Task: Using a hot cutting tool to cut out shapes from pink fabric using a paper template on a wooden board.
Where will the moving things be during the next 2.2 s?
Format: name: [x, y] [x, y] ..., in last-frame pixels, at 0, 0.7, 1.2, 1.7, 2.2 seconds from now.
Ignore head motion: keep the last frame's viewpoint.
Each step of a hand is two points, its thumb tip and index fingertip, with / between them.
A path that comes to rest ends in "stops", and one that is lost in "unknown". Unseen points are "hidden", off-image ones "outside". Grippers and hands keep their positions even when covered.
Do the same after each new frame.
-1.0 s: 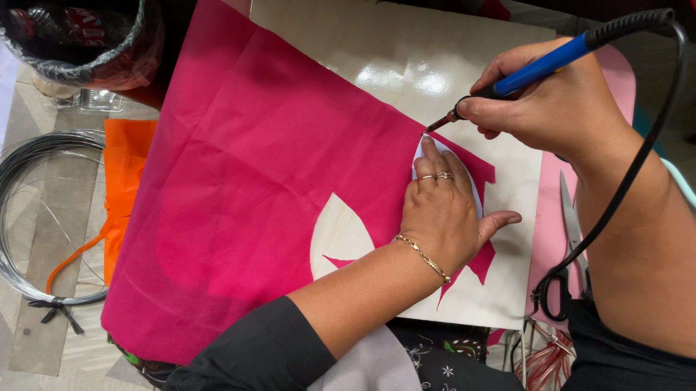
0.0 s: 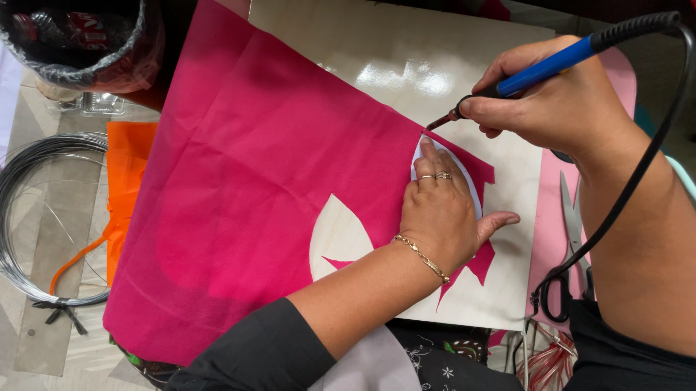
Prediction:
blue-handled hot cutting tool: [539, 71] [544, 73] [552, 79] [564, 89] [581, 103]
right hand: [469, 109]/[471, 110] [469, 111]/[476, 113] [476, 113]/[483, 118] [485, 120]/[494, 125] [503, 131]/[510, 136]

